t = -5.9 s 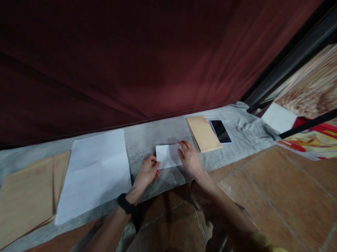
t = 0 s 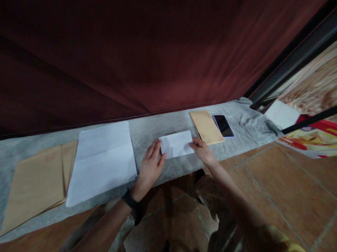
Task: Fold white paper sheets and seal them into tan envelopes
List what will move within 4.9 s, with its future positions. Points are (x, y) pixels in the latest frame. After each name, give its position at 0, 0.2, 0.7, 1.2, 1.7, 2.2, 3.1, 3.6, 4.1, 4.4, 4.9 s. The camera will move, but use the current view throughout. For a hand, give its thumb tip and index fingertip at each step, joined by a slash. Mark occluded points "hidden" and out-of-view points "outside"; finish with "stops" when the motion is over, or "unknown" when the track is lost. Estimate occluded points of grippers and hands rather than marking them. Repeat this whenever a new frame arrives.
folded white paper sheet: (176, 144) (177, 146) (177, 152) (175, 142) (177, 144) (177, 142) (175, 143) (175, 146) stops
left hand: (165, 154)/(162, 143) (160, 147)/(155, 138) (167, 150)/(166, 156) (167, 147)/(166, 149) (170, 151)/(169, 150) (171, 149)/(168, 146) (169, 155)/(164, 147) (168, 157)/(162, 145) (169, 157)/(160, 143) (168, 158)/(167, 147) (166, 156)/(166, 148)
right hand: (189, 144)/(189, 146) (189, 142)/(189, 144) (188, 141)/(188, 140) (184, 145)/(184, 147) (183, 148)/(183, 148) (186, 143)/(190, 144) (187, 147)/(190, 147) (191, 149)/(190, 149) (173, 157)/(171, 147) (176, 151)/(176, 141) (177, 151)/(178, 140)

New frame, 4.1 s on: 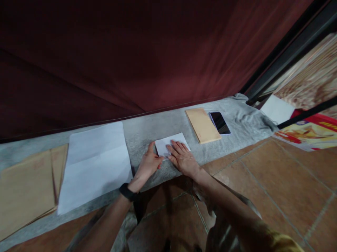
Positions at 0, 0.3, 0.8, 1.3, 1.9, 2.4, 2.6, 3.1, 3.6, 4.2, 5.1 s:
folded white paper sheet: (172, 146) (170, 146) (170, 147) (170, 147) (170, 145) (170, 146) (171, 146) (173, 142) (172, 146) (165, 135) (176, 147)
left hand: (165, 158)/(156, 143) (165, 158)/(163, 147) (162, 157)/(162, 148) (170, 159)/(166, 146) (166, 158)/(165, 146) (167, 158)/(164, 145) (167, 158)/(164, 145) (163, 151)/(156, 139) (161, 148)/(159, 147) (164, 147)/(160, 149) (169, 158)/(167, 158)
right hand: (169, 157)/(167, 147) (173, 151)/(172, 141) (173, 151)/(174, 139) (174, 151)/(175, 140) (171, 154)/(170, 142) (181, 145)/(184, 135) (185, 142)/(185, 138) (184, 143)/(185, 143) (184, 143)/(185, 143) (178, 144)/(179, 145) (185, 138)/(188, 140)

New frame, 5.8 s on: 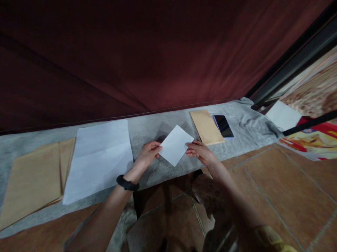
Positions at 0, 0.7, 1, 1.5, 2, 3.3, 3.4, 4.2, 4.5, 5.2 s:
left hand: (165, 148)/(163, 148) (164, 149)/(158, 135) (163, 151)/(164, 138) (178, 163)/(179, 152) (181, 169)/(182, 153) (174, 167)/(166, 153) (173, 166)/(166, 152) (172, 152)/(171, 140) stops
right hand: (186, 146)/(187, 144) (184, 148)/(189, 146) (187, 150)/(189, 150) (189, 149)/(190, 151) (191, 145)/(193, 141) (176, 154)/(178, 142) (176, 154)/(178, 143) (173, 145)/(173, 137) (174, 147)/(174, 137) (179, 148)/(181, 138)

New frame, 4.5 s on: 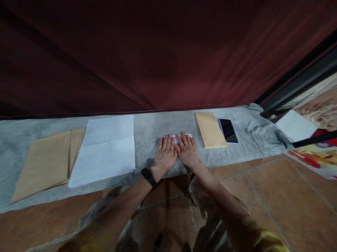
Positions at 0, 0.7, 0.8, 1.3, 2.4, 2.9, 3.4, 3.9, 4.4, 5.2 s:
tan envelope with red stamp mark: (45, 164) (45, 164) (45, 164) (45, 164) hidden hidden (57, 141) (154, 133) (156, 133) (159, 132)
right hand: (176, 146)/(176, 137) (181, 148)/(184, 138) (181, 147)/(184, 137) (180, 149)/(181, 139) (177, 150)/(179, 140) (178, 150)/(179, 140) (178, 150)/(178, 140) (178, 139)/(175, 140) (175, 143)/(175, 143) (177, 141)/(177, 141)

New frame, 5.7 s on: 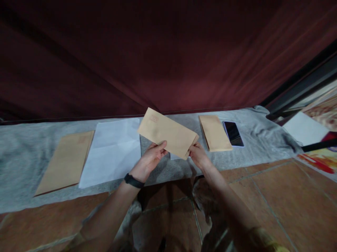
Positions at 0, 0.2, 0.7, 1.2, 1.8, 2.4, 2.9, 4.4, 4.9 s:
folded white paper sheet: (176, 157) (176, 157) (176, 157) (176, 157) (176, 157) (176, 157) (176, 157) (176, 157) (181, 146)
tan envelope with red stamp mark: (168, 134) (169, 134) (167, 138) (168, 137) (172, 140) (164, 146) (160, 147) (148, 156) (147, 157)
left hand: (167, 142)/(164, 139) (168, 144)/(165, 141) (159, 138)/(158, 136) (160, 140)/(137, 128) (174, 156)/(182, 141) (166, 153)/(180, 141) (161, 153)/(176, 141) (163, 172)/(168, 145) (161, 172)/(166, 144)
right hand: (184, 144)/(183, 142) (184, 145)/(183, 143) (184, 146)/(184, 145) (187, 145)/(186, 143) (187, 145)/(187, 141) (182, 149)/(180, 142) (178, 149)/(177, 144) (172, 155)/(167, 149) (182, 147)/(180, 147)

